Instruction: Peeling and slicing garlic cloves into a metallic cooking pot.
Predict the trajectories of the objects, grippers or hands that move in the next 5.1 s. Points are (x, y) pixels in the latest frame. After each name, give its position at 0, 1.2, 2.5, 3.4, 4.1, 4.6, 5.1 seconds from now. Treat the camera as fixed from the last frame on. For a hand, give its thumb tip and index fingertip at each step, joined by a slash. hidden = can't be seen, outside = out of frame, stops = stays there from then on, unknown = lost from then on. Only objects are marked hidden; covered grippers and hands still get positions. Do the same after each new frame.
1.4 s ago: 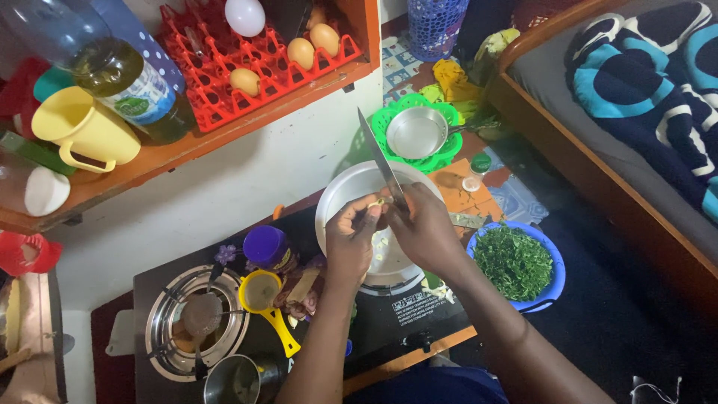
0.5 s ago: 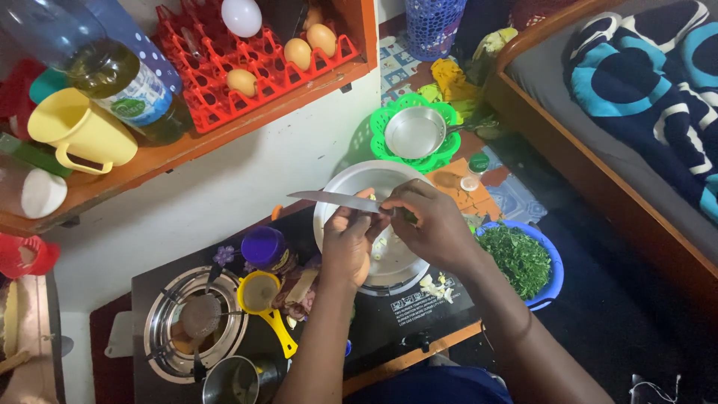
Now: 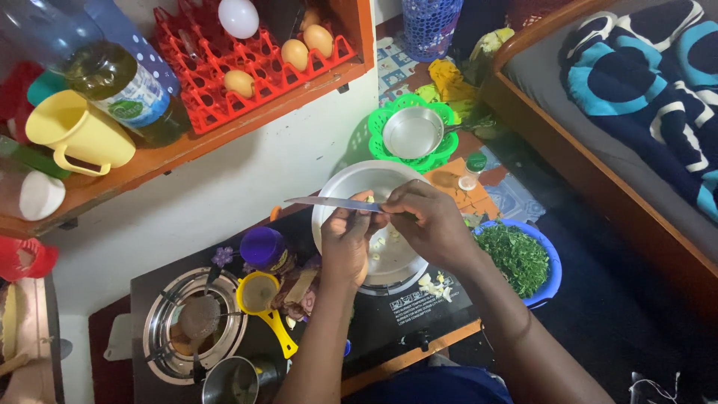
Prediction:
kitchen knife with dark handle: (355, 205) (367, 203) (353, 201) (365, 201) (349, 208) (356, 201) (367, 176)
left hand: (367, 209)/(371, 193) (368, 207)/(371, 196) (362, 210)/(362, 206) (365, 204)/(370, 193) stops
right hand: (390, 219)/(387, 208) (390, 212)/(386, 201) (389, 213)/(384, 203) (392, 214)/(383, 200) (394, 215)/(390, 208) (398, 210)/(394, 201) (397, 203)/(396, 186)

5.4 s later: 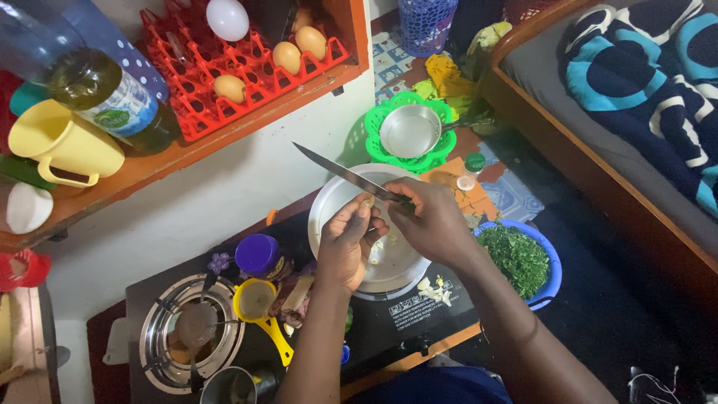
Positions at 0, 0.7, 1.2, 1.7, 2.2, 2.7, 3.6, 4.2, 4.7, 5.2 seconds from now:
kitchen knife with dark handle: (357, 180) (353, 196) (344, 207) (352, 204) (360, 202) (346, 209) (353, 202) (349, 202) (349, 203) (356, 203)
left hand: (364, 208)/(374, 196) (364, 208)/(370, 193) (366, 210)/(369, 196) (355, 210)/(364, 196) (367, 210)/(370, 198) (369, 212)/(367, 196) (358, 208)/(364, 198) (369, 210)/(372, 206) (367, 210)/(368, 200) (352, 208)/(359, 202)
right hand: (390, 207)/(385, 191) (387, 212)/(382, 199) (387, 216)/(382, 208) (394, 212)/(390, 205) (391, 212)/(387, 203) (388, 216)/(386, 208) (391, 209)/(387, 200) (387, 213)/(384, 201) (388, 214)/(387, 206) (392, 212)/(390, 205)

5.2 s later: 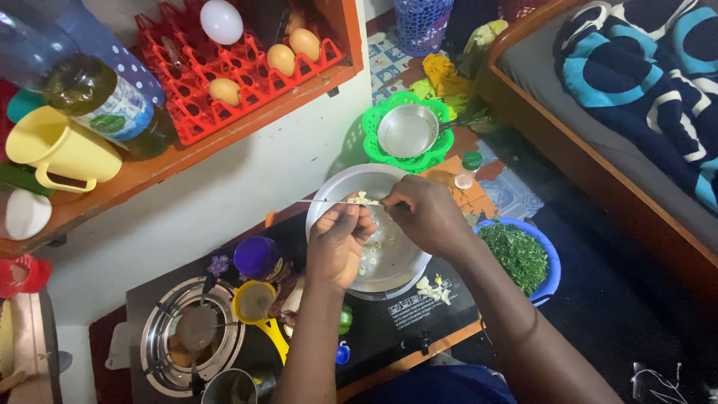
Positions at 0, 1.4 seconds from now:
kitchen knife with dark handle: (355, 203) (357, 184)
right hand: (390, 212)/(389, 205) (391, 208)/(369, 181)

